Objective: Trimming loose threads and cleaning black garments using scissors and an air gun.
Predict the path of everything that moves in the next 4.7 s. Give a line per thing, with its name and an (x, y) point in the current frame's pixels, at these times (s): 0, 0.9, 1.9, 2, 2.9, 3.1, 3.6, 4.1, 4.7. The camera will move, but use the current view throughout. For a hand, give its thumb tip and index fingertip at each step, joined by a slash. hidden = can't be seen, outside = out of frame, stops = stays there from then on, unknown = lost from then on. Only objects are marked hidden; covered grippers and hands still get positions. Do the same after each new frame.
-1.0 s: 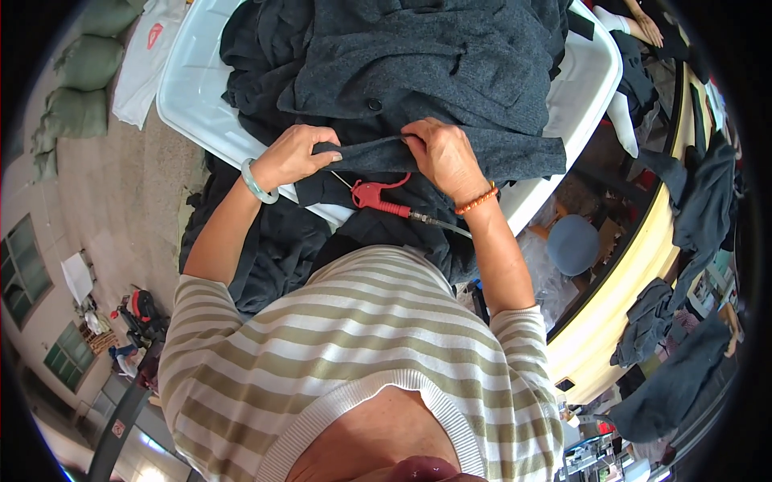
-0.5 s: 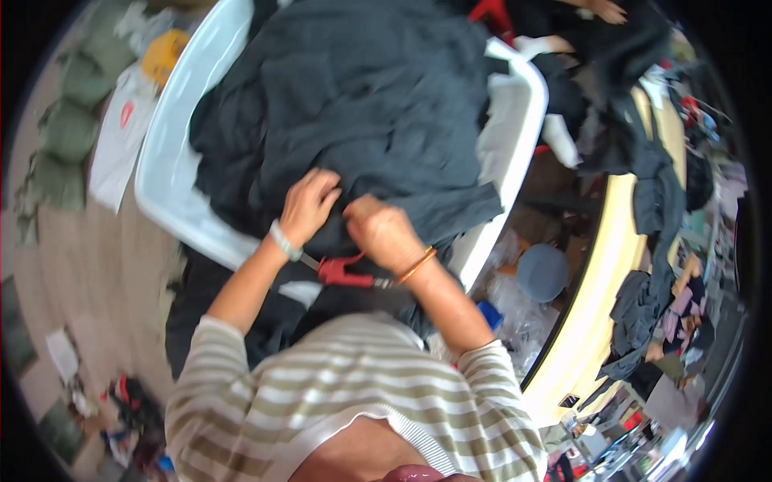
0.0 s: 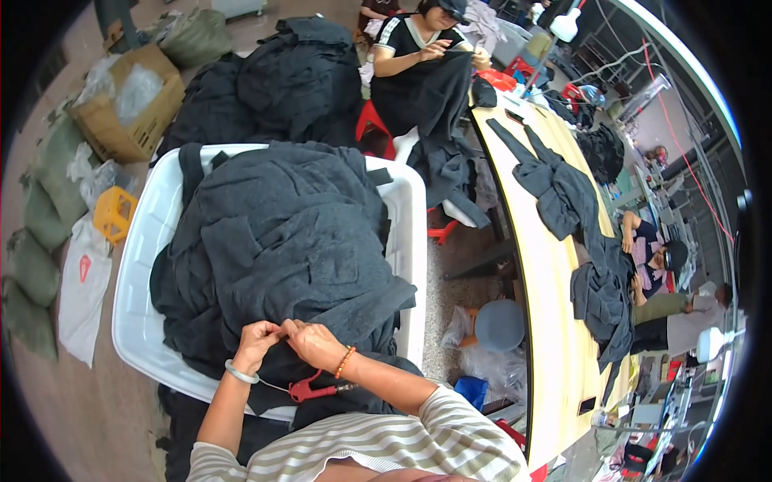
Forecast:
dark gray buttoned coat: (296, 275) (296, 284) (305, 273) (304, 273) (311, 279) (310, 280) (308, 284) (307, 286) (319, 268)
left hand: (281, 333)/(282, 332) (275, 338)/(276, 333) (302, 261)/(306, 247) (301, 273)/(304, 262) (315, 278)/(314, 278) (313, 283)/(313, 282) (309, 287)/(312, 282) (305, 282)/(306, 279) (328, 247)/(329, 236)
right hand: (291, 340)/(291, 333) (291, 343)/(288, 338) (334, 318)/(337, 318) (332, 314)/(334, 314) (319, 295)/(320, 289) (320, 296)/(323, 285) (323, 295)/(320, 286) (326, 295)/(331, 290) (348, 270)/(346, 268)

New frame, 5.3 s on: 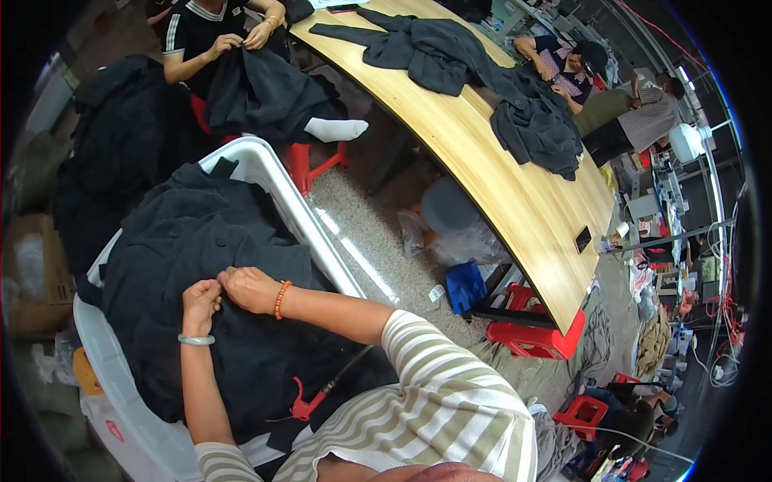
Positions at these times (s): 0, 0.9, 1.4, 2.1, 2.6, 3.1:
dark gray buttoned coat: (211, 295) (211, 305) (230, 300) (210, 314) (216, 330) (222, 340)
left hand: (218, 284)/(218, 285) (217, 298)/(218, 293) (221, 276)/(220, 270) (256, 243)/(255, 241) (278, 248)/(275, 249) (286, 281)/(288, 272)
right hand: (230, 291)/(229, 285) (235, 301)/(233, 298) (270, 263)/(273, 256) (270, 253)/(265, 249) (280, 259)/(268, 245) (303, 274)/(290, 269)

